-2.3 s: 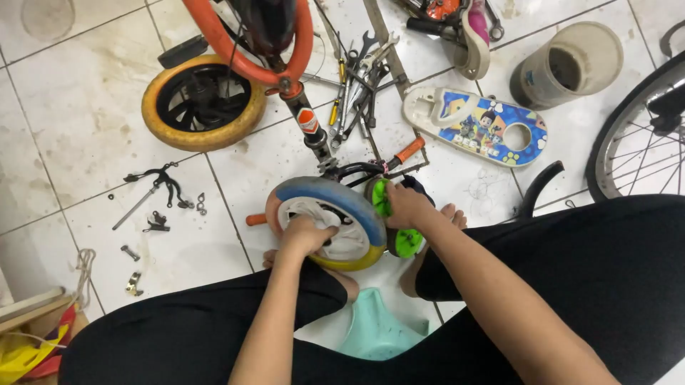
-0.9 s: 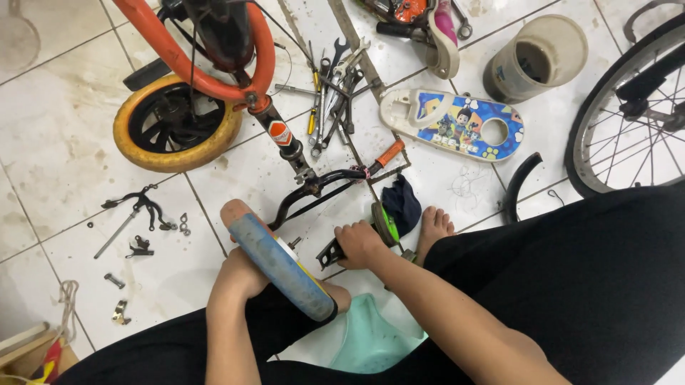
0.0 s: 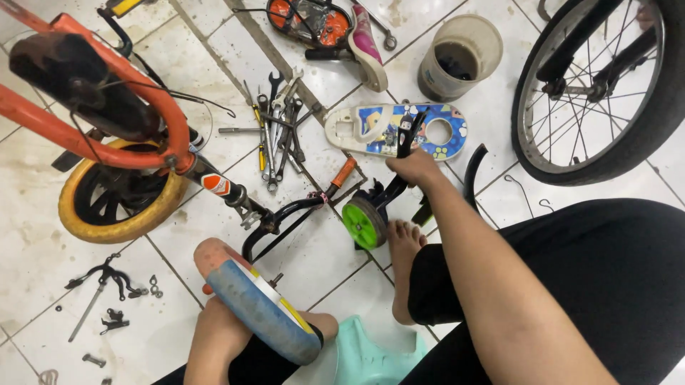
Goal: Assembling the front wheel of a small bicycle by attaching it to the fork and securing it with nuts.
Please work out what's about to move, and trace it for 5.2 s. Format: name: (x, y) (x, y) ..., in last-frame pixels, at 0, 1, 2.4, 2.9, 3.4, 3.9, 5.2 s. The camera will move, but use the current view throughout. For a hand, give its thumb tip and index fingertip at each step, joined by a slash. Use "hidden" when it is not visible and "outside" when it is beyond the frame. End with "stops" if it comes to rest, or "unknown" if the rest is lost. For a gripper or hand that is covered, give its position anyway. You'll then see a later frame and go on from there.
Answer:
blue, yellow and red bicycle wheel: (260, 302) (254, 293) outside (122, 383) outside outside outside
green training wheels with black brackets: (385, 192) (406, 183) (342, 263) stops
dark fender with wire stays: (84, 83) (84, 83) (84, 83) (110, 116) (135, 164) (129, 208) (181, 240)
left hand: (257, 305)/(251, 307) (260, 303)/(241, 299) outside/(79, 370) outside/(90, 355) outside outside outside
right hand: (392, 165)/(399, 173) (406, 161)/(439, 162) outside/(73, 343) (21, 238)/outside (137, 243)/(121, 213) (160, 337)/(157, 297) (163, 274)/(149, 232)

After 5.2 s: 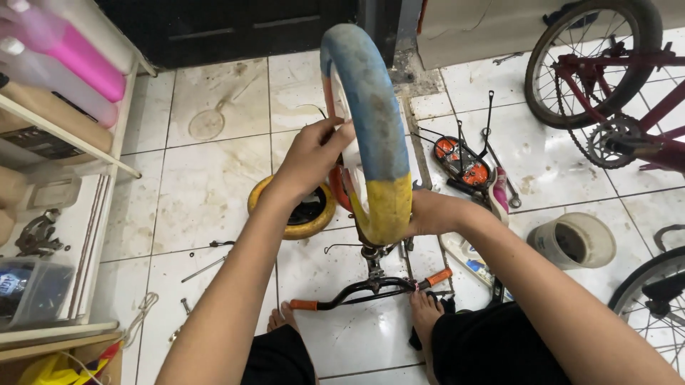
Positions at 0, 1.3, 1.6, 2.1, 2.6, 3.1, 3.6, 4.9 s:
left hand: (352, 122)/(351, 133) (324, 93)/(345, 109) (335, 103)/(334, 107) (331, 111)/(333, 116) (329, 119)/(337, 121) (345, 129)/(345, 122) (327, 142)/(330, 141) (325, 122)/(328, 116)
right hand: (392, 240)/(383, 218) (363, 219)/(358, 191) (365, 218)/(356, 189) (363, 222)/(353, 193) (365, 228)/(360, 192) (374, 171)/(400, 127) (373, 167)/(392, 128) (382, 158)/(392, 131)

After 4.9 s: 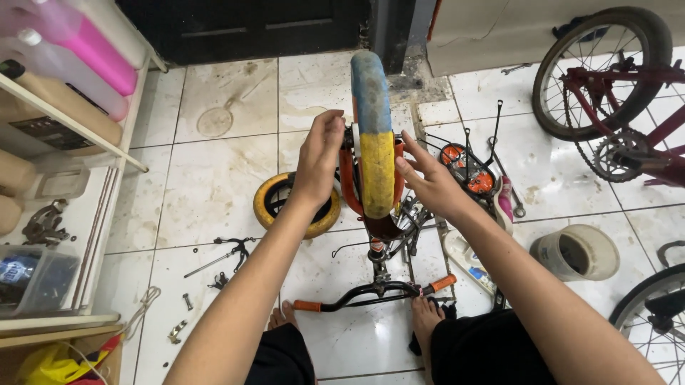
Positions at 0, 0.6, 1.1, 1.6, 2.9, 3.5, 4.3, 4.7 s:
left hand: (341, 118)/(342, 113) (384, 158)/(356, 121) (380, 156)/(355, 122) (383, 163)/(359, 127) (315, 163)/(314, 162) (315, 149)/(325, 143) (339, 136)/(354, 139) (344, 129)/(353, 127)
right hand: (394, 156)/(403, 131) (398, 209)/(412, 230) (403, 191)/(418, 186) (408, 165)/(406, 149) (397, 170)/(391, 151) (404, 171)/(406, 150) (400, 174)/(396, 151) (400, 172)/(396, 155)

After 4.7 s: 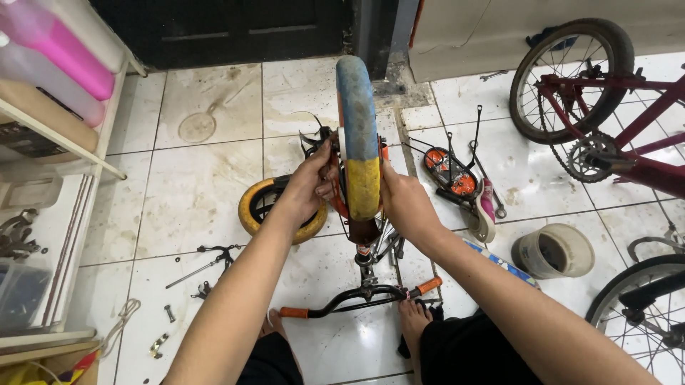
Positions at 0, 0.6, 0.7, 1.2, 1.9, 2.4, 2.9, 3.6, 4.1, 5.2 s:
left hand: (325, 137)/(334, 135) (325, 144)/(328, 151) (326, 144)/(328, 150) (321, 145)/(330, 152) (329, 156)/(331, 151) (330, 161)/(329, 150) (331, 159)/(328, 152) (330, 161)/(329, 153) (328, 159)/(326, 152) (334, 161)/(331, 153)

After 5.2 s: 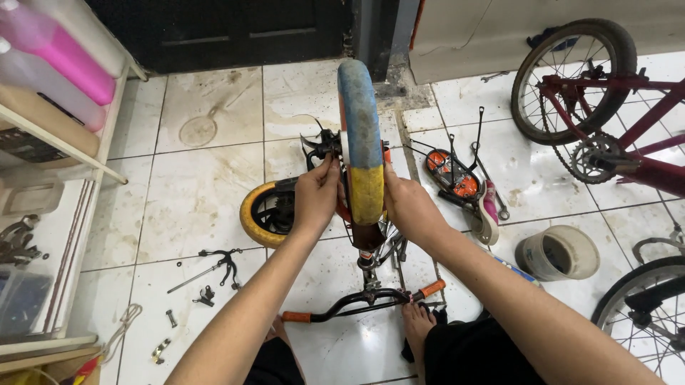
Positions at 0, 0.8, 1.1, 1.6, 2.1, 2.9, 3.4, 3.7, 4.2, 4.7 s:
dark fender with wire stays: (367, 236) (370, 234) (370, 234) (370, 219) stops
left hand: (338, 164)/(335, 157) (335, 165)/(332, 157) (333, 166)/(329, 158) (328, 181)/(310, 169) (330, 208)/(316, 203) (296, 290)/(292, 284) (239, 295)/(233, 290) (230, 298)/(222, 291) (226, 282)/(223, 270) (222, 272)/(221, 270)
right hand: (385, 187)/(385, 161) (386, 186)/(387, 163) (389, 185)/(392, 168) (395, 191)/(403, 173) (381, 220)/(403, 194) (396, 251)/(410, 236) (280, 291)/(282, 287) (251, 290)/(247, 286) (233, 278)/(224, 265) (233, 274)/(223, 270)

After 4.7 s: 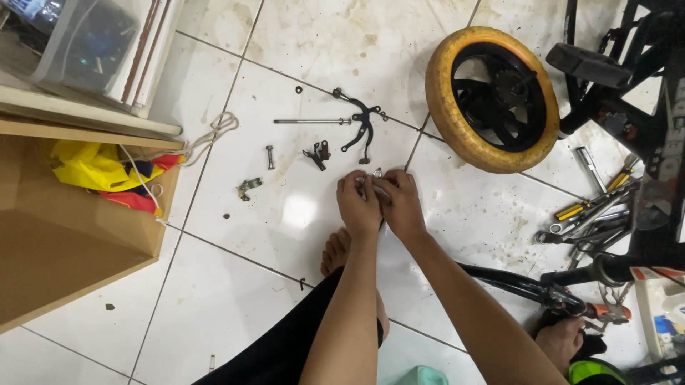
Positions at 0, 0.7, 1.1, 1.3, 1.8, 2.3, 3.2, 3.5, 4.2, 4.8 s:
small metal axle washer: (369, 183) (369, 183) (366, 184) (368, 185) (372, 190) (366, 197) (419, 195) (481, 212) hidden hidden
small metal axle washer: (378, 173) (378, 173) (380, 175) (380, 176) (382, 178) (379, 193) (429, 200) (484, 215) hidden hidden
left hand: (364, 181)/(362, 175) (350, 181)/(346, 182) (363, 183)/(360, 174) (366, 183)/(365, 176) (360, 190)/(358, 187) (373, 191)/(366, 188) (421, 191)/(415, 180) (475, 200)/(484, 194) outside outside
right hand: (379, 192)/(370, 182) (373, 195)/(380, 178) (374, 192)/(373, 180) (376, 193)/(375, 184) (388, 182)/(382, 172) (380, 194)/(382, 189) (439, 215)/(433, 214) (545, 262)/(529, 247) outside outside

